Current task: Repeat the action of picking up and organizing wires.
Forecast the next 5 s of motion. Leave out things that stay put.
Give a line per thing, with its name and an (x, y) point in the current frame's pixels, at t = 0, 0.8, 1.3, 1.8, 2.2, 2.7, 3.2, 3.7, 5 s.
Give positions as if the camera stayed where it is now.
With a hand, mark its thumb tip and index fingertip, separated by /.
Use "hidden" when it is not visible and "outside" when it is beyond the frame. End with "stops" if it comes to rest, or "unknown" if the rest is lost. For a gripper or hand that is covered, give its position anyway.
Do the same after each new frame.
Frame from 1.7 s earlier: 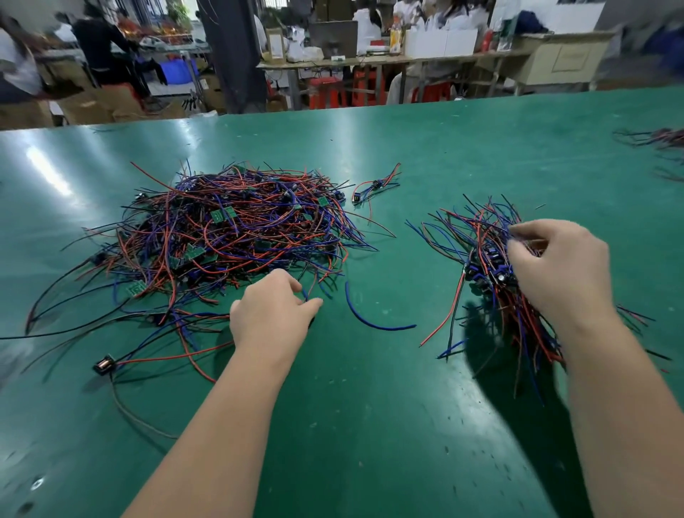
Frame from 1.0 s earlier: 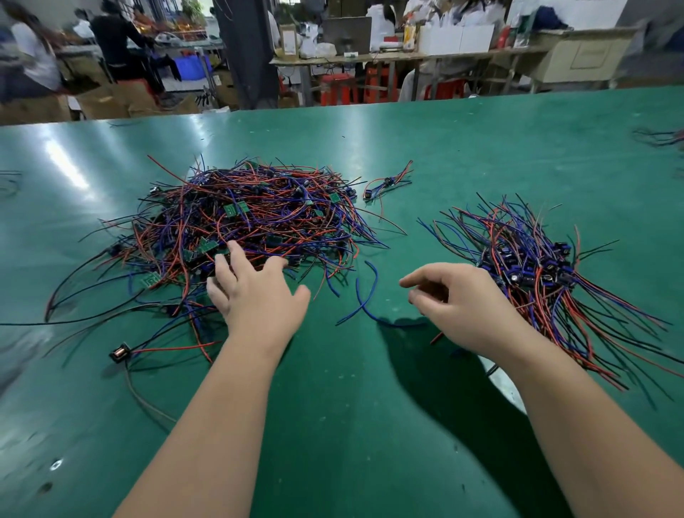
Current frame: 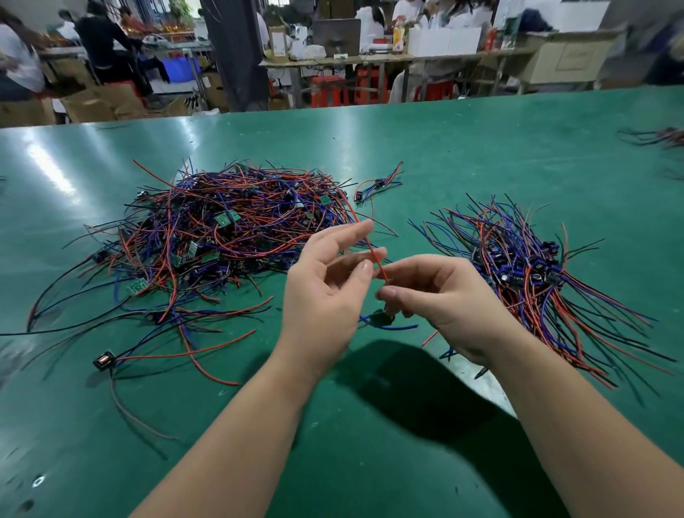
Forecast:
curved loose blue wire: (376, 326) (376, 326) (376, 326) (379, 312) hidden hidden hidden hidden hidden
small circuit board with wires: (381, 317) (423, 263) (390, 183) stops
small circuit board with wires: hidden hidden hidden hidden hidden hidden (277, 167) (330, 245) (395, 288)
left hand: (366, 260)/(371, 220) (356, 268)/(363, 273) (304, 268)/(316, 259) (298, 275)/(317, 269) (281, 272)/(303, 258) (294, 279)/(305, 274) (283, 239)/(292, 231) (319, 233)/(323, 221) (378, 260)/(372, 286)
right hand: (379, 297)/(376, 278) (431, 223)/(436, 223) (400, 172)/(383, 165) (392, 317)/(404, 316) (424, 204)/(425, 212) (266, 263)/(270, 241) (277, 157)/(282, 165) (351, 368)/(360, 364) (396, 273)/(383, 270)

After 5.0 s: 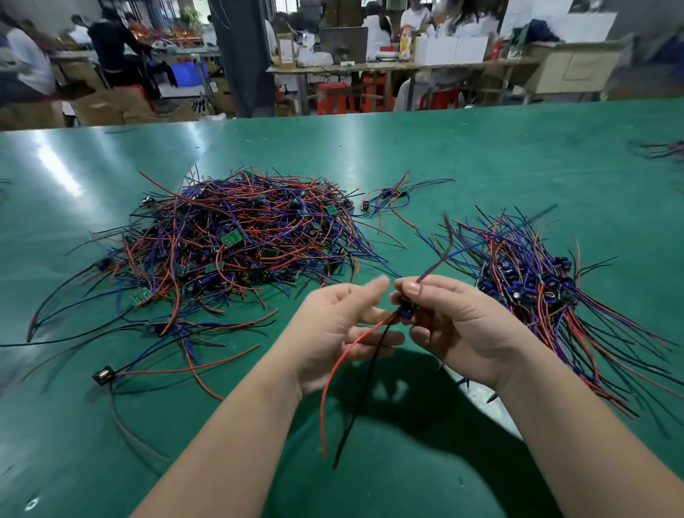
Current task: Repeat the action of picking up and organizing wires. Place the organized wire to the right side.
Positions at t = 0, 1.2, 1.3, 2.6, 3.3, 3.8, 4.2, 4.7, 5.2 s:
small circuit board with wires: (406, 309) (359, 295) (357, 274) (410, 367) (464, 253) (502, 262) hidden hidden hidden
wired circuit board with yellow transformer: hidden hidden hidden hidden hidden hidden (293, 255) (397, 252) (371, 271)
left hand: (388, 279)/(381, 304) (405, 307)/(391, 291) (394, 286)/(360, 274) (422, 382)/(415, 364) (343, 290)/(358, 280) (270, 298)/(261, 287) (302, 243)/(314, 249) (395, 296)/(408, 325) (359, 259)/(360, 244)
right hand: (407, 294)/(393, 289) (433, 277)/(422, 276) (396, 314)/(392, 306) (463, 252)/(468, 255) (468, 262)/(466, 253) (503, 264)/(493, 248) (426, 273)/(414, 276) (430, 271)/(418, 255) (390, 316)/(393, 297)

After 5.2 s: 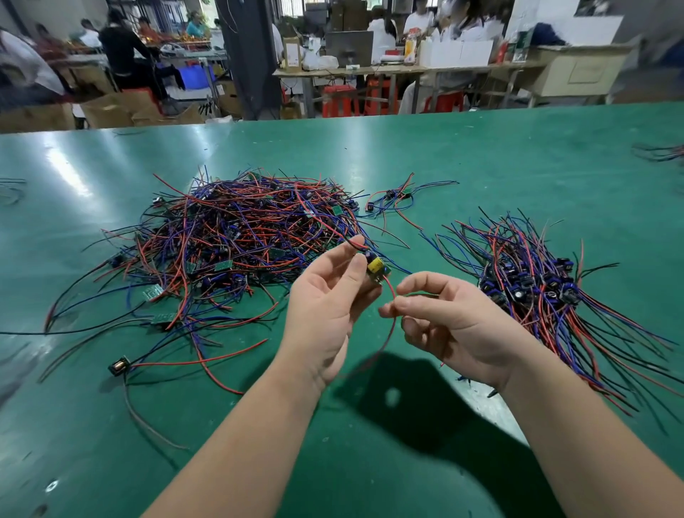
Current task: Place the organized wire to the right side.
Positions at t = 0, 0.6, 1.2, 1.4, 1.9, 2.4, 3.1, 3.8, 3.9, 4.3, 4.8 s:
wired circuit board with yellow transformer: (376, 268) (403, 312) (544, 241) (518, 245) (410, 187) (376, 214) stops
small circuit board with wires: hidden hidden hidden hidden (278, 277) (347, 285) (354, 316) (417, 238) (414, 236) (389, 194) (383, 192)
small circuit board with wires: hidden hidden hidden hidden hidden hidden hidden hidden (264, 287) (257, 289) (314, 243)
left hand: (365, 257)/(366, 242) (400, 291)/(396, 264) (292, 295)/(294, 280) (296, 295)/(291, 279) (293, 259)/(299, 269) (356, 258)/(365, 264) (343, 272)/(357, 271) (274, 273)/(276, 293) (272, 285)/(270, 272) (262, 281)/(261, 281) (304, 227)/(324, 245)
right hand: (395, 311)/(398, 294) (406, 287)/(408, 283) (545, 214)/(549, 210) (523, 220)/(523, 216) (434, 182)/(434, 183) (355, 262)/(351, 259) (358, 344)/(366, 318) (422, 272)/(423, 240) (425, 273)/(421, 240) (396, 204)/(407, 214) (370, 320)/(358, 306)

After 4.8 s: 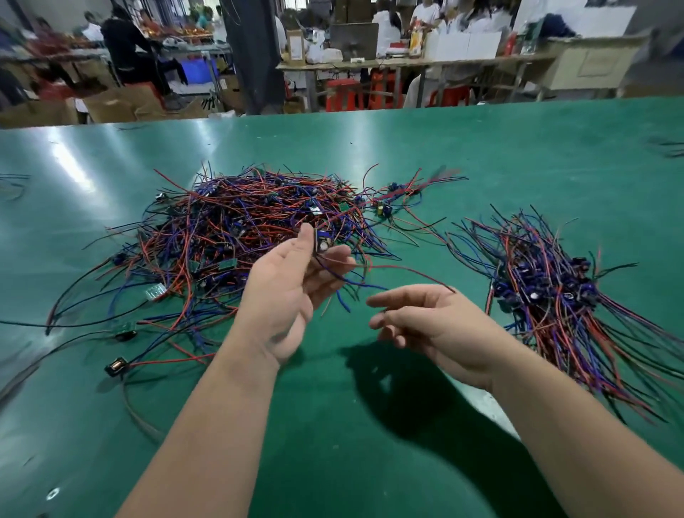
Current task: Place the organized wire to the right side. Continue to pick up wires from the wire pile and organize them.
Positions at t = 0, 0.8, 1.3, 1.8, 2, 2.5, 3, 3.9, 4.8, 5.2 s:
small circuit board with wires: (323, 241) (408, 300) (420, 309) (449, 363) (380, 263) (445, 268) (457, 372) (542, 230) hidden hidden
small circuit board with wires: hidden hidden hidden hidden hidden hidden hidden hidden (278, 272) (330, 261)
left hand: (312, 226)/(333, 244) (406, 285)/(416, 306) (431, 316)/(430, 322) (457, 368)/(456, 359) (380, 253)/(417, 261) (447, 328)/(443, 293) (471, 386)/(451, 395) (301, 269)/(297, 262) (304, 232)/(304, 232) (457, 327)/(458, 287)
right hand: (380, 322)/(367, 308) (420, 291)/(405, 282) (421, 283)/(428, 292) (516, 250)/(502, 243) (428, 281)/(421, 275) (460, 252)/(440, 257) (494, 232)/(493, 242) (528, 242)/(525, 216) (423, 282)/(416, 251) (405, 294)/(395, 282)

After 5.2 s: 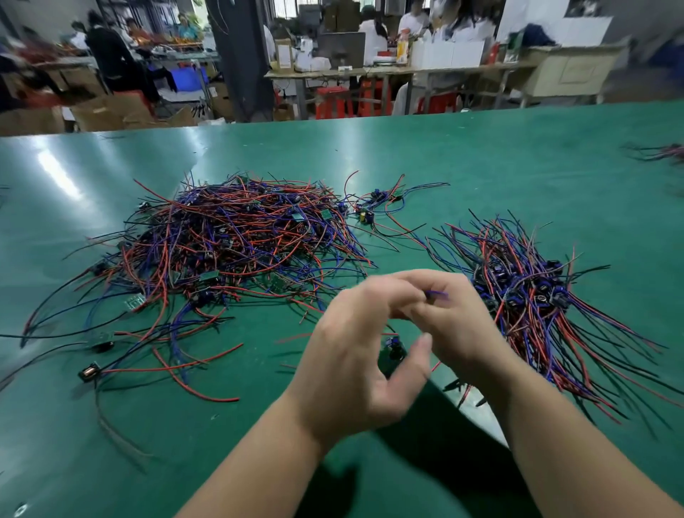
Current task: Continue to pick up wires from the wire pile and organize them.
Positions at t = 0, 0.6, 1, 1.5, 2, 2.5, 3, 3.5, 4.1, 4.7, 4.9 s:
small circuit board with wires: (304, 268) (382, 250) (402, 268) (399, 297) (399, 312) (438, 353) (396, 308) (418, 213) (381, 183) stops
small circuit board with wires: (395, 348) (404, 357) (404, 357) (404, 357) (404, 357) (404, 357) (404, 357) (404, 357) (404, 357) (406, 332) (390, 354)
left hand: (424, 332)/(423, 292) (379, 279)/(396, 294) (394, 292)/(419, 329) (397, 301)/(389, 300) (401, 307)/(406, 321) (435, 358)/(438, 372) (397, 304)/(400, 315) (344, 271)/(355, 293) (394, 367)/(377, 317) (373, 310)/(370, 310) (373, 311)/(364, 307)
right hand: (377, 300)/(367, 288) (438, 249)/(419, 229) (404, 281)/(387, 257) (406, 297)/(400, 292) (390, 291)/(379, 299) (461, 253)/(453, 255) (444, 267)/(430, 262) (414, 201)/(410, 202) (388, 186)/(399, 185) (376, 342)/(384, 326) (374, 348)/(376, 339)

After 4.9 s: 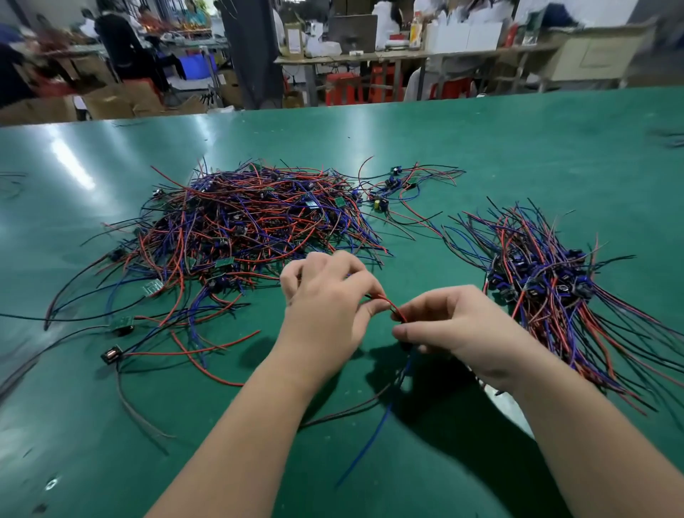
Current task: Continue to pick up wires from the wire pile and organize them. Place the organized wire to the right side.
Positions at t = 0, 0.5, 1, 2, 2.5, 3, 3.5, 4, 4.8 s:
small circuit board with wires: (407, 342) (403, 303) (415, 314) (454, 382) (387, 252) (430, 274) (461, 277) (430, 316) (437, 400)
left hand: (391, 299)/(382, 294) (392, 265)/(399, 285) (424, 299)/(424, 307) (464, 386)/(470, 373) (390, 264)/(397, 270) (440, 292)/(427, 289) (348, 238)/(398, 271) (435, 307)/(428, 326) (457, 393)/(442, 395)
right hand: (392, 336)/(394, 327) (415, 293)/(412, 290) (416, 288)/(412, 285) (543, 233)/(517, 236) (389, 328)/(384, 309) (443, 259)/(431, 260) (459, 254)/(435, 254) (419, 289)/(406, 294) (502, 236)/(487, 234)

